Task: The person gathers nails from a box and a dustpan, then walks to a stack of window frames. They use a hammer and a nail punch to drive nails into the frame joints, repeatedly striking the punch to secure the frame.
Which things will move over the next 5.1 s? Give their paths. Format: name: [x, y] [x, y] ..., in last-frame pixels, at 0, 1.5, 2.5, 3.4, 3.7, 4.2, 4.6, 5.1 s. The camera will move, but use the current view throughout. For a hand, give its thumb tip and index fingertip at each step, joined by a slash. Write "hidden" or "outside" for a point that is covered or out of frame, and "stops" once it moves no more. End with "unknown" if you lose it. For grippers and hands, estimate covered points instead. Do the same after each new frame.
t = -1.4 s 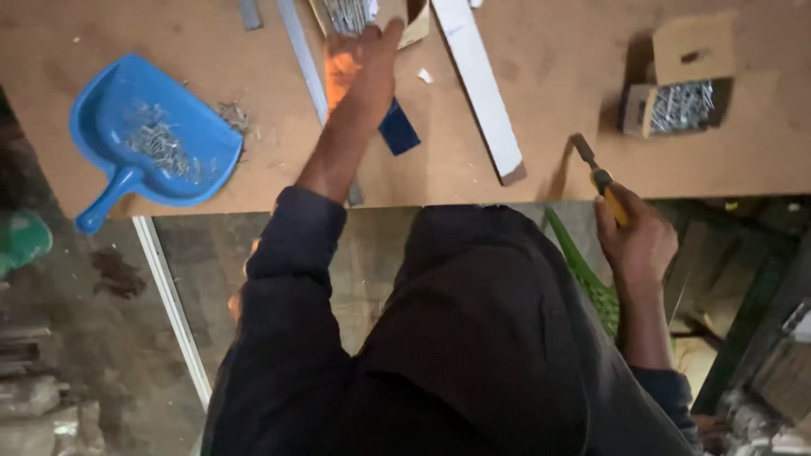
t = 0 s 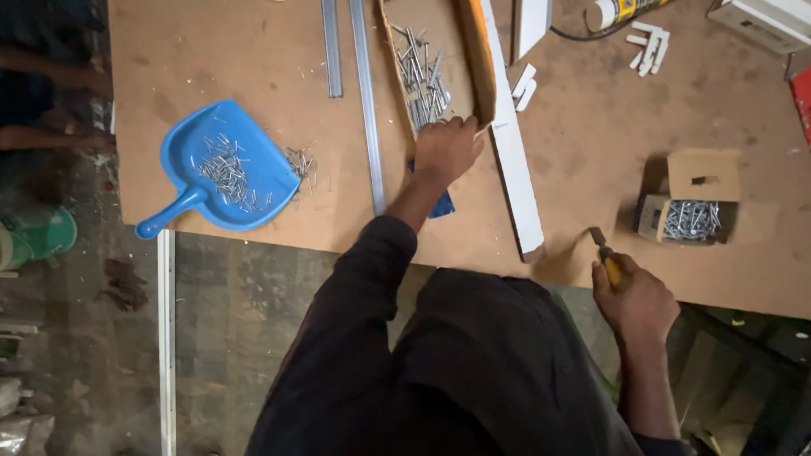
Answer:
yellow and black handled chisel: [608, 260] [600, 309] [617, 315] [560, 303] [494, 311] [445, 388] outside outside
long open cardboard box of nails: [437, 63] [380, 31] [380, 31] [380, 31] [380, 31] hidden hidden hidden
left hand: [487, 132]/[474, 123] [581, 304]/[585, 292] [465, 312]/[452, 293] [557, 281]/[558, 276] [535, 277]/[536, 274] [427, 406]/[429, 394] outside outside
right hand: [597, 264]/[613, 257] [596, 326]/[608, 321] [606, 326]/[620, 323] [545, 320]/[558, 317] [476, 326]/[485, 327] [414, 390]/[425, 391] outside outside

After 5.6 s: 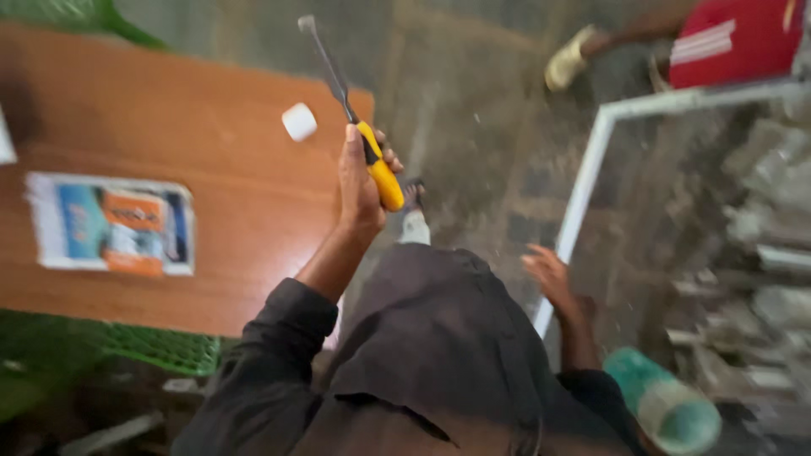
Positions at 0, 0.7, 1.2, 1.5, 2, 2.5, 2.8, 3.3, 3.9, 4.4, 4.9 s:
yellow and black handled chisel: [359, 129] outside outside outside outside outside outside outside outside outside outside
left hand: [349, 134]/[377, 141] outside outside outside outside outside outside outside outside outside outside
right hand: [521, 254]/[522, 237] outside outside outside outside outside outside outside outside outside outside

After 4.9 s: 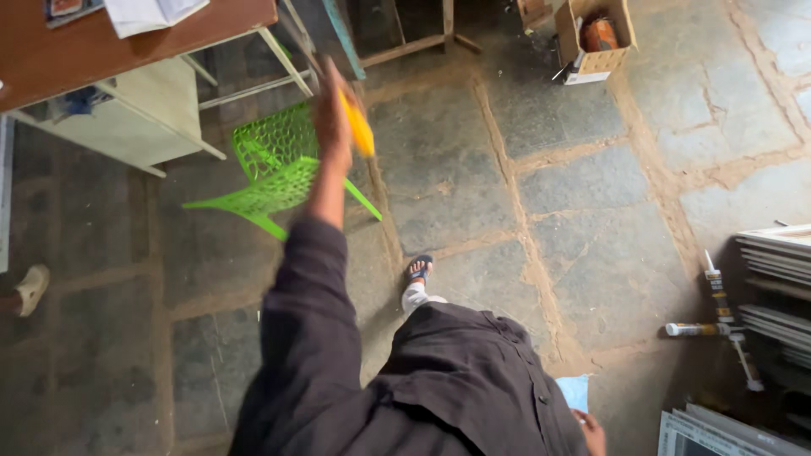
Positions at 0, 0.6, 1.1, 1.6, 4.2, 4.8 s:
yellow and black handled chisel: [345, 104] [376, 363] [510, 225] [513, 275] [545, 284] [547, 331]
left hand: [328, 69]/[346, 69] [387, 347]/[380, 351] [518, 234]/[521, 229] [504, 286]/[514, 292] [536, 289]/[532, 280] [536, 343]/[533, 332]
right hand: [559, 384]/[555, 371] [557, 327]/[554, 327] [546, 239]/[527, 265] [517, 302]/[488, 311] outside [546, 454]/[541, 447]

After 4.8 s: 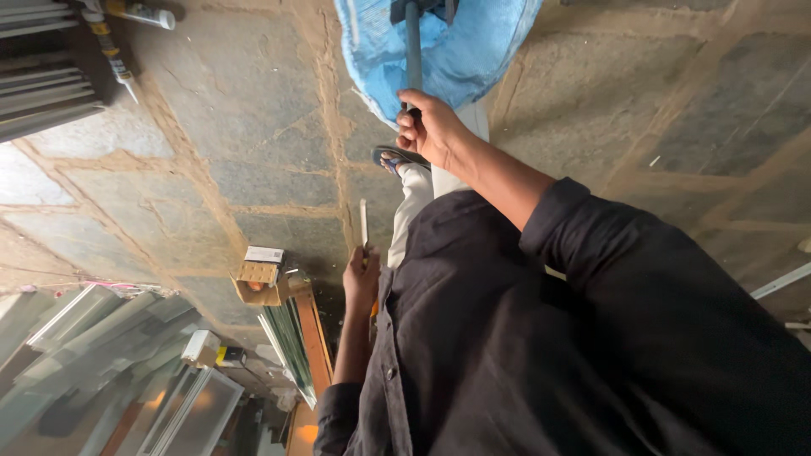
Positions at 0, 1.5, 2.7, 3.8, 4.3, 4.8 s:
yellow and black handled chisel: [365, 251] [422, 238] outside hidden outside outside
steel hammer with black grip: [413, 70] hidden outside outside outside outside
left hand: [379, 242]/[378, 243] [430, 228]/[432, 227] outside unknown
right hand: [400, 89]/[404, 102] outside outside outside outside outside

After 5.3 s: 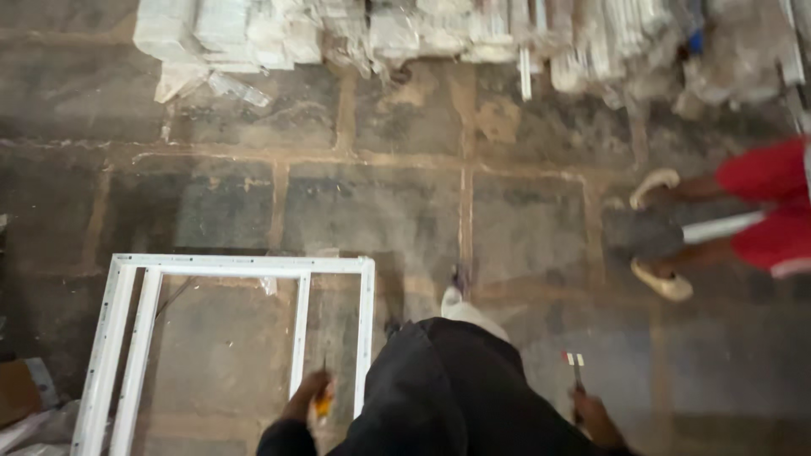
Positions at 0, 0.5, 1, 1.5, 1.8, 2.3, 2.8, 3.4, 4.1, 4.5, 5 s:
yellow and black handled chisel: [323, 393] [357, 285] [338, 267] [137, 146] [40, 79] [123, 180] outside outside outside outside outside
steel hammer with black grip: [578, 386] [492, 152] [324, 94] [297, 60] [242, 55] [87, 8] outside outside outside outside outside
left hand: [343, 373]/[341, 374] [369, 243]/[374, 248] [326, 245]/[338, 251] [113, 124]/[130, 134] [51, 63]/[31, 62] [128, 159]/[138, 184] outside outside outside outside outside
right hand: [559, 371]/[559, 399] [489, 153]/[499, 154] [337, 111]/[342, 111] [306, 73]/[313, 70] [247, 65]/[255, 64] [101, 15]/[106, 11] outside outside outside outside outside

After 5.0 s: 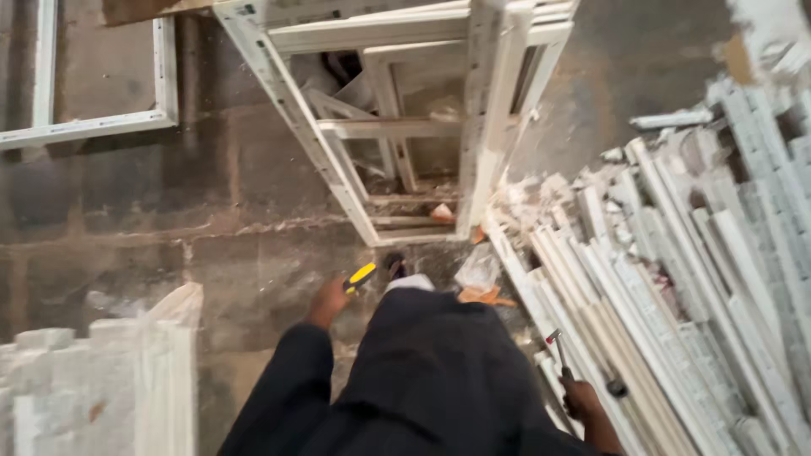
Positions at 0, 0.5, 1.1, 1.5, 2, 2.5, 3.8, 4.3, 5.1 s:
yellow and black handled chisel: [354, 281] [341, 341] [319, 258] [311, 245] [282, 69] [294, 94] [291, 212] [269, 179] [232, 125]
steel hammer with black grip: [564, 367] [526, 132] [532, 61] [536, 92] [481, 85] [467, 91] [454, 97] [435, 105] [410, 98]
white window frame with crossbar: [393, 127] [393, 127] [389, 129] [386, 124] [394, 130] [396, 141] [404, 207] [393, 208] [381, 207]
left hand: [365, 289]/[357, 276] [353, 346]/[339, 335] [332, 261]/[318, 252] [322, 249]/[309, 243] [310, 64]/[295, 46] [306, 85]/[298, 60] [297, 184]/[289, 157] unknown
right hand: [550, 359]/[552, 378] [530, 169]/[544, 156] [516, 97]/[527, 91] [494, 126]/[507, 113] [457, 120]/[467, 118] [457, 134]/[471, 128] [462, 161]/[468, 156] [461, 184]/[463, 176] [455, 194]/[452, 180]

